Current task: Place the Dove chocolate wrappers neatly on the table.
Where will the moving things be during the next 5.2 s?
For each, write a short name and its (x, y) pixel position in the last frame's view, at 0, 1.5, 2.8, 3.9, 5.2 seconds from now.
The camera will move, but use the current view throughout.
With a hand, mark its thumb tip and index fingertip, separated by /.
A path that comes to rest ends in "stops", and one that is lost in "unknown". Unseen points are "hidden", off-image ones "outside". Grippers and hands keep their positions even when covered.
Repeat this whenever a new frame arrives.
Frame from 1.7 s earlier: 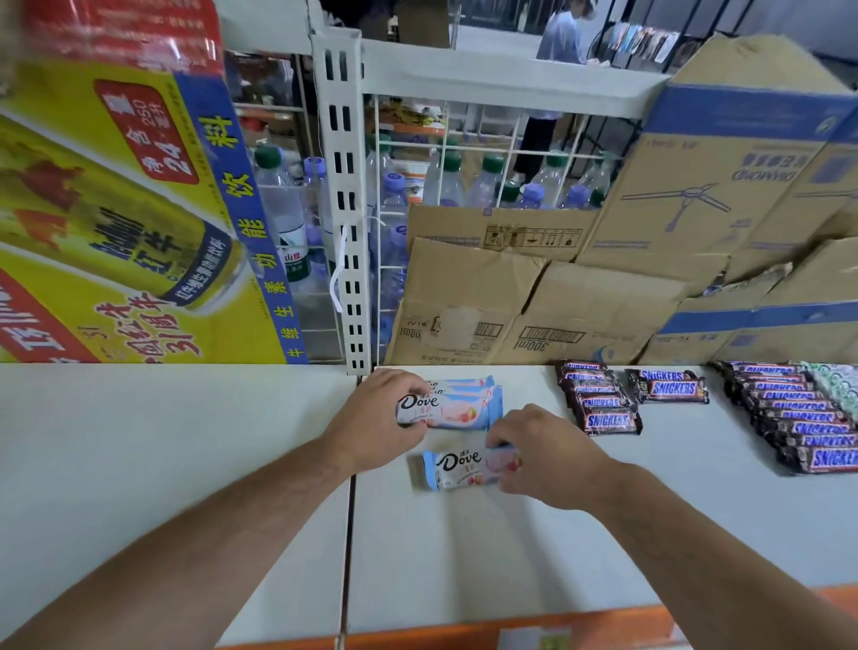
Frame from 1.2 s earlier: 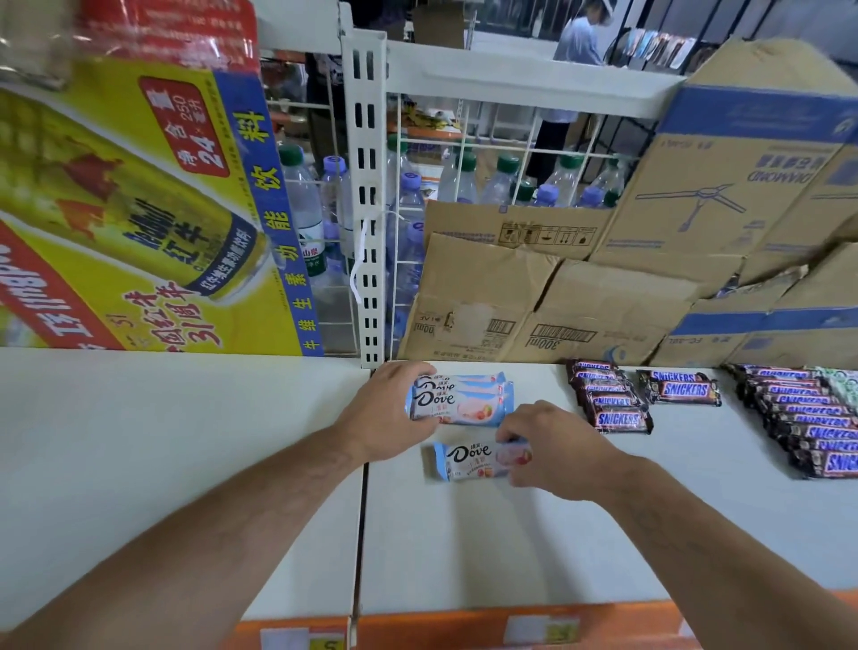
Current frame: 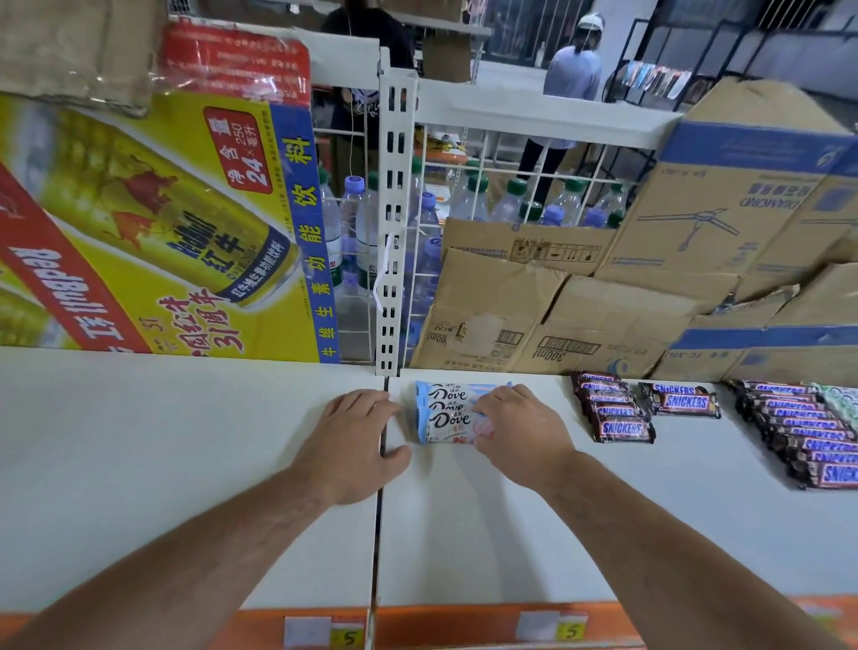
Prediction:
yellow Dove bar: hidden outside outside (153, 428) (307, 385)
yellow Dove bar: hidden outside outside (127, 507) (312, 475)
left hand: (406, 446)/(402, 403) outside outside (129, 445)/(161, 409) (215, 453)/(228, 395)
right hand: (478, 428)/(474, 408) outside outside (163, 525)/(183, 484) (332, 493)/(329, 458)

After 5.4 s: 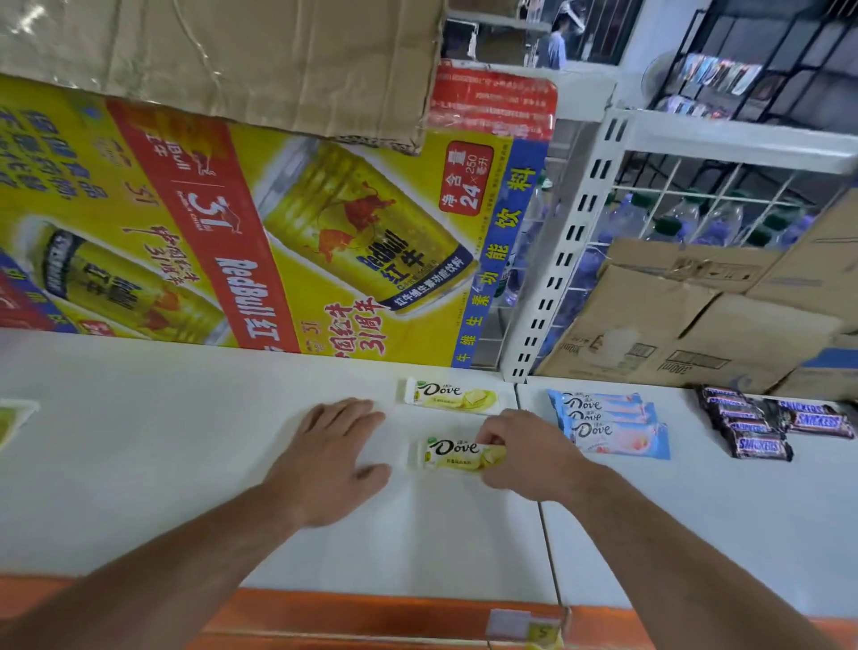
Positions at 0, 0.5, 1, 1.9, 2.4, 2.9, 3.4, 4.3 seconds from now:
yellow Dove bar: (465, 453) (449, 403) stops
yellow Dove bar: (12, 422) (12, 422) (12, 422) (12, 422) (12, 422) (25, 451) (99, 459) (424, 445)
left hand: (385, 462)/(382, 408) (385, 464)/(381, 409) (383, 459)/(379, 407) (291, 531)/(290, 475) (34, 527)/(66, 470) outside outside (368, 444)/(372, 401)
right hand: (485, 473)/(477, 443) (458, 421)/(459, 389) (453, 411)/(453, 382) (366, 561)/(361, 496) (122, 541)/(132, 482) outside (25, 491)/(41, 453) (432, 468)/(425, 436)

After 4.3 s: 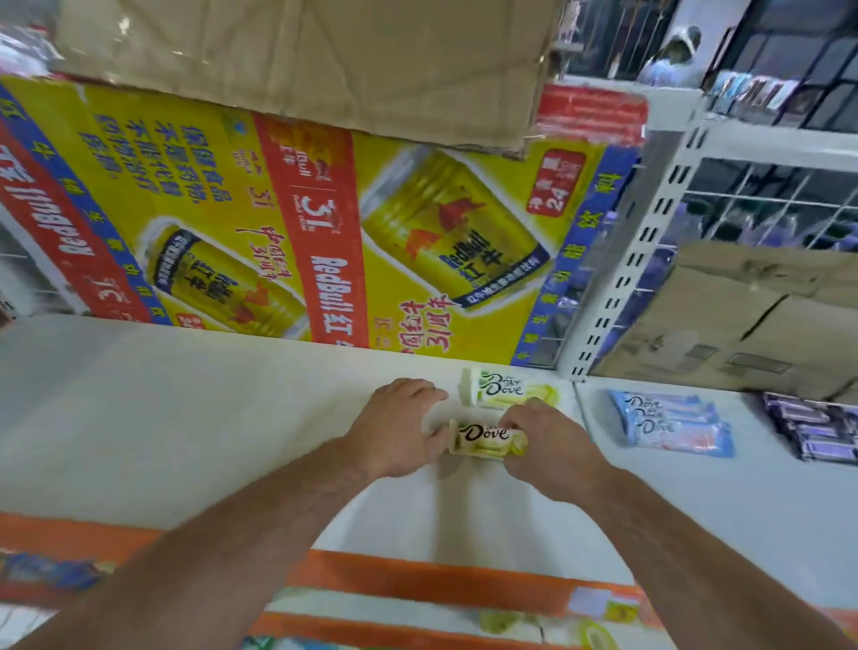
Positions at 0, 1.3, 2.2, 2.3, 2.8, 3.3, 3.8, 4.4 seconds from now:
yellow Dove bar: (516, 383) (516, 383) (494, 403) (496, 402) (477, 376) (465, 354) stops
yellow Dove bar: (516, 394) (516, 394) (494, 411) (496, 410) (477, 383) (465, 361) stops
yellow Dove bar: (488, 438) (506, 407) (494, 421) (495, 420) (476, 393) (465, 370) stops
left hand: (448, 429)/(445, 392) (469, 430)/(455, 393) (460, 413)/(461, 396) (460, 411)/(461, 393) (441, 384)/(439, 376) (429, 365)/(424, 357) (425, 364)/(417, 370) (450, 385)/(446, 362)
right hand: (507, 455)/(498, 425) (525, 410)/(526, 371) (516, 419)/(514, 405) (515, 418)/(514, 396) (494, 395)/(495, 381) (486, 369)/(495, 357) (488, 367)/(498, 359) (523, 420)/(527, 401)

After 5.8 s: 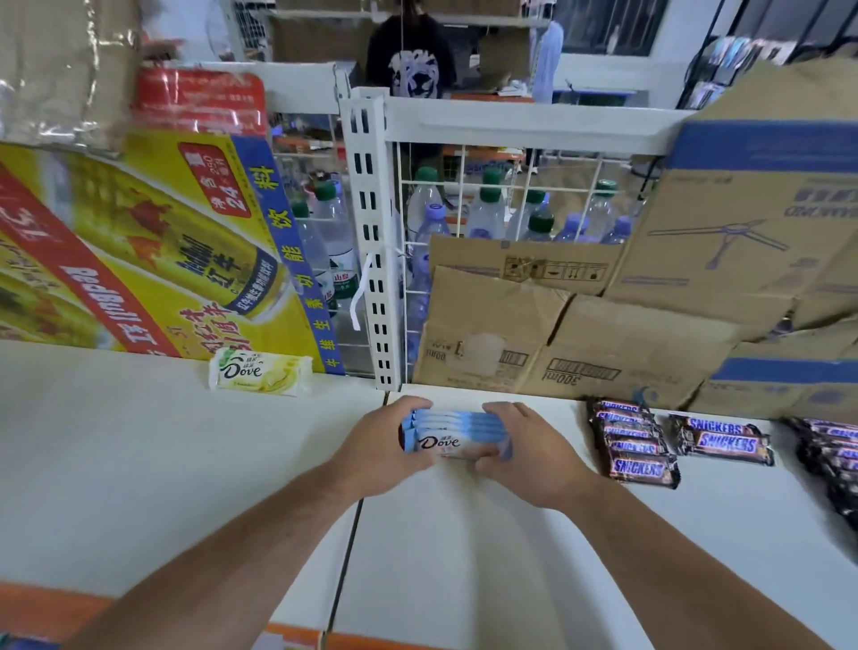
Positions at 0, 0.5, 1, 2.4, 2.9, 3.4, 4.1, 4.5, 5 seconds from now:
stack of blue Dove bars: (456, 426) (460, 401) (460, 387) stops
blue Dove bar: (456, 445) (460, 418) (459, 405) stops
bunch of small Snickers bars: (633, 442) (633, 442) (633, 442) (622, 441) (615, 440) (608, 447) (605, 441) (582, 417) (576, 411)
left hand: (435, 457)/(430, 408) (428, 416)/(425, 380) (418, 399)/(414, 371) (597, 481)/(583, 421) (639, 476)/(600, 415) (636, 477)/(594, 398) (604, 457)/(590, 403) (581, 430)/(560, 386) (582, 428)/(552, 384)
right hand: (481, 458)/(484, 403) (480, 421)/(492, 392) (484, 409)/(493, 388) (618, 487)/(630, 421) (651, 480)/(633, 413) (653, 481)/(644, 431) (630, 465)/(628, 428) (607, 431)/(606, 397) (603, 426)/(603, 396)

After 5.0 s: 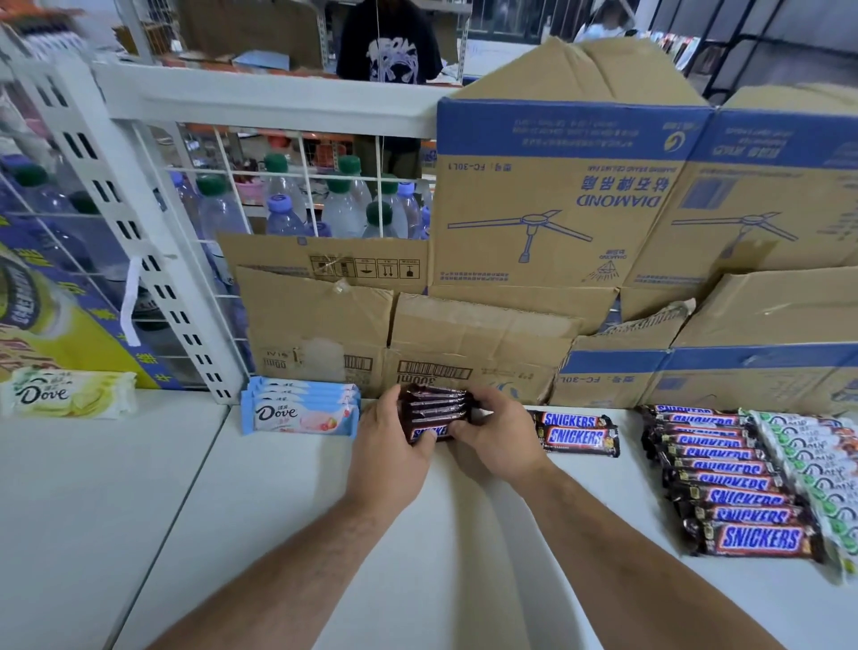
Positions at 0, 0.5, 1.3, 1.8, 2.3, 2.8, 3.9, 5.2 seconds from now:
pair of Snickers bars: (575, 433) (575, 433) (575, 433) (575, 433) (575, 433) (561, 430) (537, 412) (541, 409)
left hand: (430, 432)/(403, 387) (421, 419)/(403, 388) (419, 425)/(414, 404) (423, 430)/(412, 405) (509, 477)/(518, 454) (559, 446)/(529, 395) (526, 442)/(522, 404) (575, 471)/(570, 456)
right hand: (452, 428)/(455, 397) (458, 419)/(461, 399) (458, 423)/(476, 401) (473, 444)/(484, 422) (549, 475)/(539, 467) (592, 446)/(596, 434) (562, 417)/(568, 400) (635, 482)/(624, 459)

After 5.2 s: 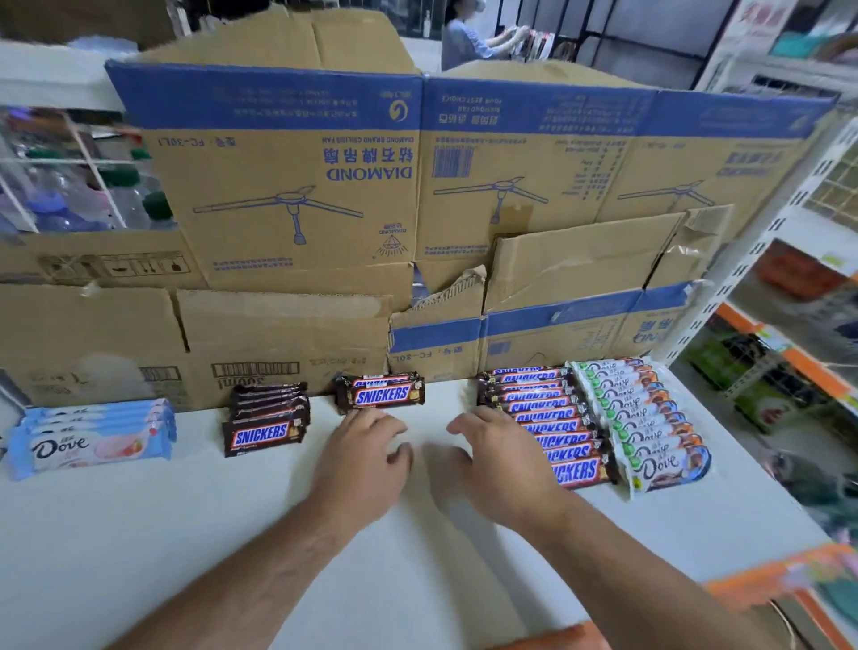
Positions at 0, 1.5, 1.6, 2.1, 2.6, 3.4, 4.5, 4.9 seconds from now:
row of large Snickers bars: (547, 423) (544, 473) (538, 489) (529, 496) (511, 449) (497, 410) stops
left hand: (404, 446)/(403, 433) (554, 520)/(513, 403) (544, 542)/(501, 408) (556, 560)/(504, 422) (540, 500)/(490, 383) (516, 445)/(473, 375) (558, 519)/(555, 507) (652, 492)/(629, 432)
right hand: (451, 446)/(446, 426) (515, 427)/(509, 428) (507, 440)/(504, 441) (523, 483)/(546, 404) (503, 425)/(524, 376) (508, 423)/(519, 374) (579, 505)/(572, 474) (658, 444)/(640, 435)

